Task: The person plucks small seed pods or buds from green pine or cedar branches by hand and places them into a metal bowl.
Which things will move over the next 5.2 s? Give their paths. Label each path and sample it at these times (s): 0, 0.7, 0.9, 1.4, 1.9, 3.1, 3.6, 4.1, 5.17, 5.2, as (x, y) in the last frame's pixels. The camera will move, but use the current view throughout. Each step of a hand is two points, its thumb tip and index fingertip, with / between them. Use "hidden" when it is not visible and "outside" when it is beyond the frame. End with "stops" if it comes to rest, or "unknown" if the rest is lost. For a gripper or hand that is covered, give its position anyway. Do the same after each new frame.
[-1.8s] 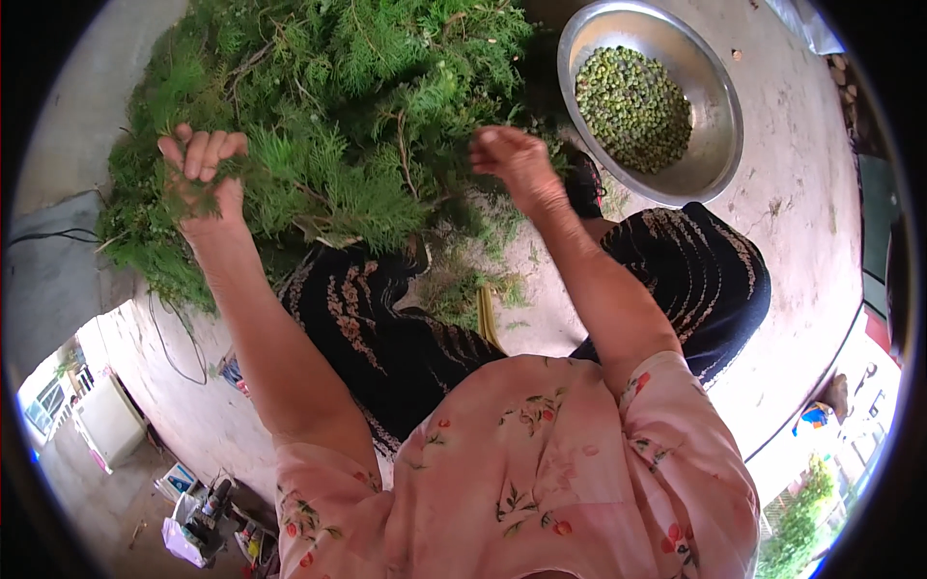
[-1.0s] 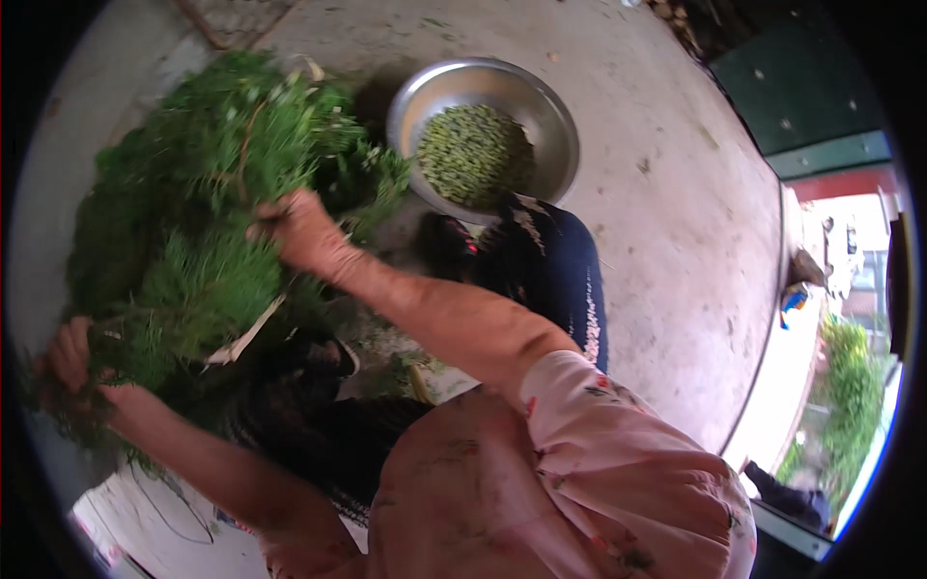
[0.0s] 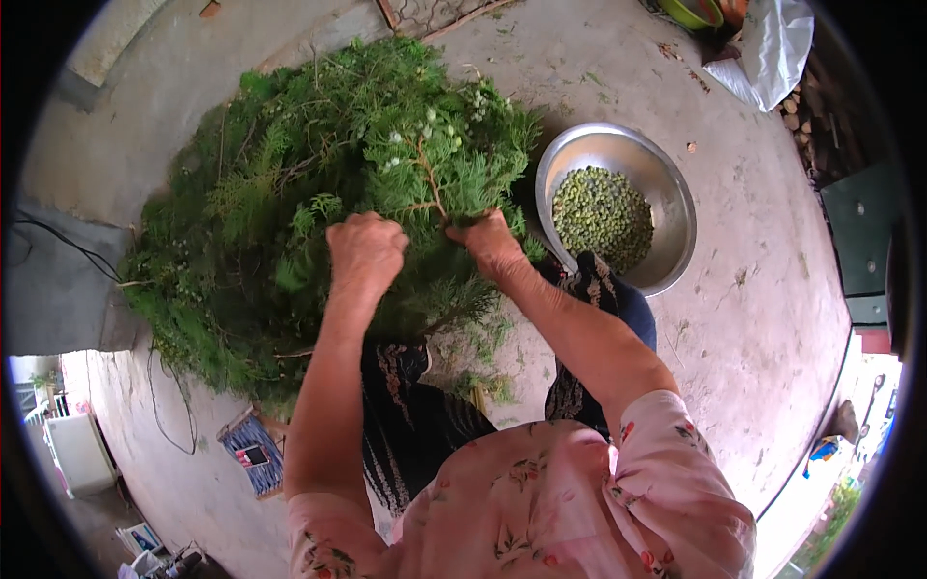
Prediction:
green cedar branch with seed pods: (435, 188) (474, 177) (440, 167) (447, 168) (435, 166) (441, 167) (447, 165) (451, 147) stops
left hand: (403, 234)/(400, 234) (438, 190)/(437, 202) (431, 194)/(438, 198) (456, 179)/(447, 197) (450, 172)/(452, 184) (445, 151)/(456, 172) (449, 145)/(452, 151) (457, 147)/(450, 146) (467, 156)/(457, 151) (464, 155)/(452, 152)
right hand: (463, 246)/(446, 226) (485, 231)/(484, 224) (498, 185)/(497, 167) (504, 158)/(492, 148) (467, 161)/(460, 151) (459, 164)/(461, 161) (535, 100)/(526, 101) (482, 143)/(485, 137) (499, 140)/(497, 147) (501, 139)/(499, 144)

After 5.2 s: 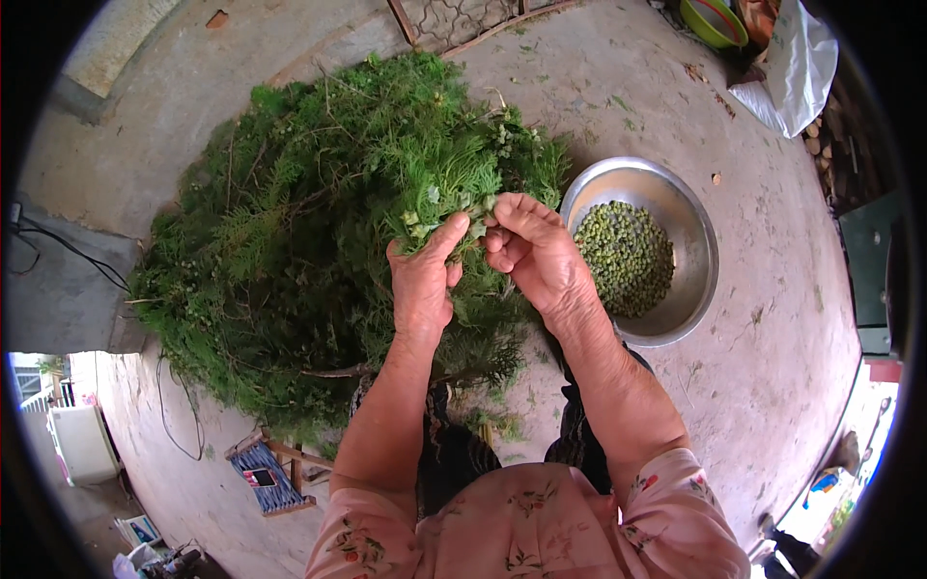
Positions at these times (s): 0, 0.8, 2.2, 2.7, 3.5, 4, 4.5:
green cedar branch with seed pods: (456, 210) (476, 209) (461, 218) (453, 216) (463, 222) (470, 220) (474, 221)
left hand: (463, 220)/(451, 213) (451, 211)/(450, 217) (472, 236)/(458, 216) (466, 240)/(458, 218) (479, 235)/(471, 225) (492, 236)/(467, 220) (468, 224)/(451, 223)
right hand: (504, 203)/(502, 208) (471, 211)/(492, 214) (499, 217)/(497, 239) (497, 216)/(492, 239) (498, 220)/(493, 211) (507, 223)/(504, 218) (536, 204)/(526, 199)

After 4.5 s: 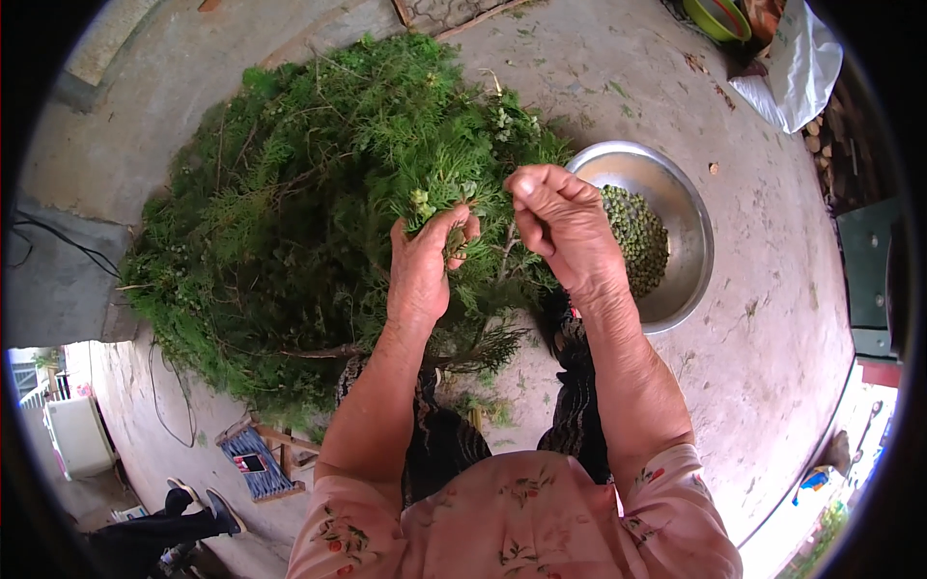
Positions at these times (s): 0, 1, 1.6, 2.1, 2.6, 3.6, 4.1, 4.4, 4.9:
green cedar branch with seed pods: (461, 203) (459, 206) (476, 208) (449, 196) (448, 192) (470, 220) (473, 206) (484, 201) (483, 206)
left hand: (455, 205)/(438, 204) (466, 217)/(458, 211) (483, 226)/(475, 217) (451, 199)/(446, 204) (452, 205)/(456, 209) (445, 204)/(448, 210) (468, 208)/(470, 187) (470, 215)/(468, 195) (466, 212)/(461, 196)
right hand: (524, 184)/(514, 180) (501, 201)/(498, 193) (502, 179)/(503, 207) (489, 207)/(478, 197) (499, 192)/(487, 205) (562, 189)/(550, 189) (690, 204)/(691, 197) (592, 187)/(592, 144) (526, 223)/(525, 210)

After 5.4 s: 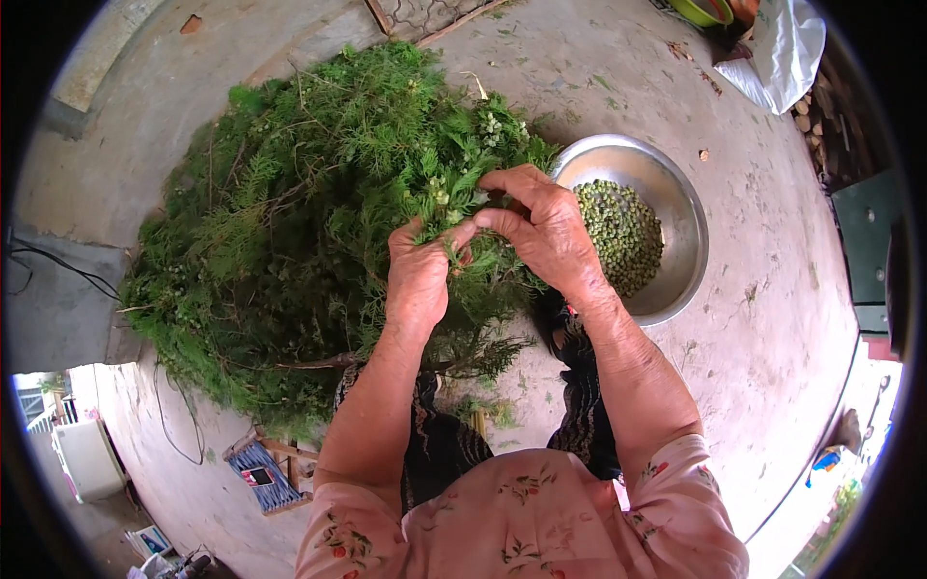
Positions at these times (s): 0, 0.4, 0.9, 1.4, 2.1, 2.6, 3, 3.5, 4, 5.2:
green cedar branch with seed pods: (466, 210) (468, 212) (474, 215) (474, 215) (467, 220) (466, 224) (469, 222) (477, 226) (467, 223) (466, 219)
left hand: (467, 221)/(455, 218) (475, 233)/(459, 216) (470, 219)/(457, 211) (478, 229)/(473, 210) (464, 221)/(461, 207) (470, 221)/(471, 215) (482, 220)/(478, 216) (491, 222)/(488, 222) (451, 212)/(462, 204) (478, 220)/(477, 222)
right hand: (487, 214)/(489, 187) (480, 218)/(488, 203) (547, 160)/(540, 161) (508, 211)/(512, 200) (483, 221)/(482, 201) (507, 195)/(501, 193) (508, 199)/(497, 193) (505, 209)/(488, 183) (496, 220)/(487, 199) (512, 190)/(508, 183)

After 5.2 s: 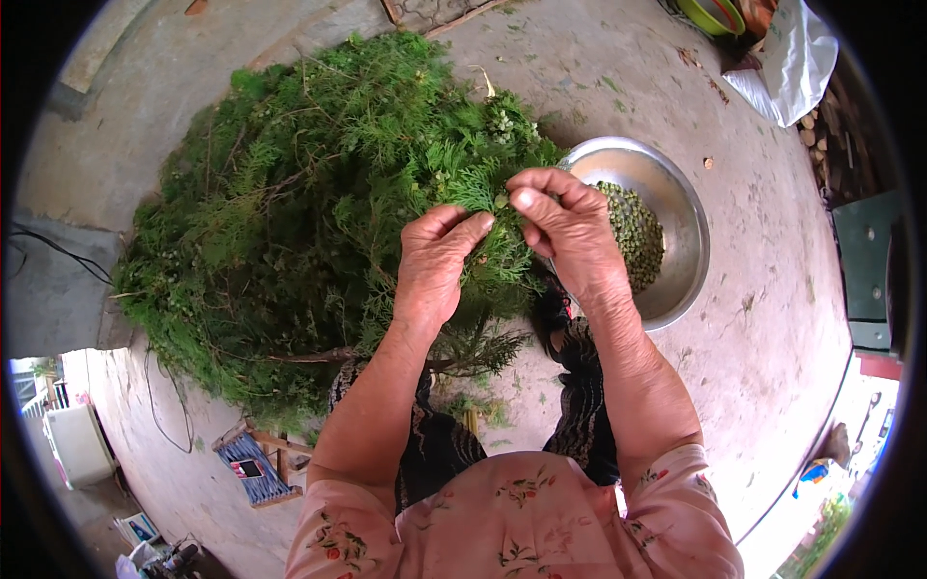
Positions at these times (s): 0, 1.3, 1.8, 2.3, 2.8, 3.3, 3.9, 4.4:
green cedar branch with seed pods: (475, 217) (465, 209) (462, 213) (422, 230) (432, 230) (459, 251) (448, 250) (467, 239)
left hand: (487, 218)/(485, 221) (467, 210)/(465, 207) (442, 203)/(446, 209) (359, 183)/(378, 184) (381, 190)/(387, 166) (325, 194)/(335, 184) (306, 206)/(342, 206) (394, 228)/(410, 217)
right hand: (525, 190)/(520, 183) (485, 221)/(485, 221) (512, 213)/(505, 212) (659, 208)/(659, 194) (512, 264)/(502, 231) (472, 272)/(467, 259) (479, 273)/(489, 255) (488, 279)/(480, 267)

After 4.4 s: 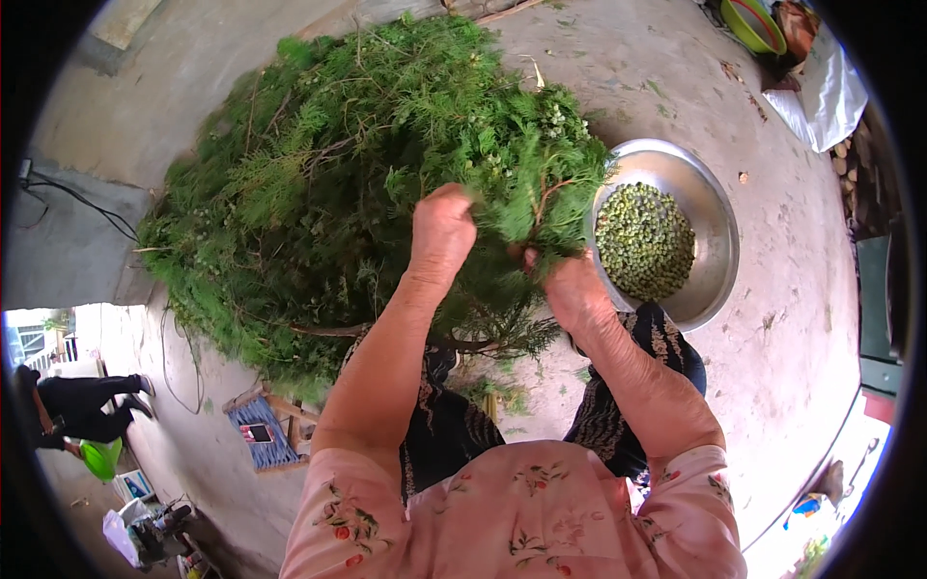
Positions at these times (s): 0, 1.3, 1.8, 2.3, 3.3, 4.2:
green cedar branch with seed pods: (519, 217) (521, 208) (507, 184) (506, 177) (536, 169) (562, 196)
left hand: (450, 197)/(468, 188) (513, 221)/(509, 206) (438, 94)/(433, 78) (498, 156)/(498, 142) (505, 172)/(505, 152) (537, 194)/(538, 168)
right hand: (535, 258)/(528, 246) (485, 333)/(476, 317) (496, 335)/(532, 281) (486, 366)/(491, 366) (594, 139)/(578, 151) (635, 136)/(629, 131)

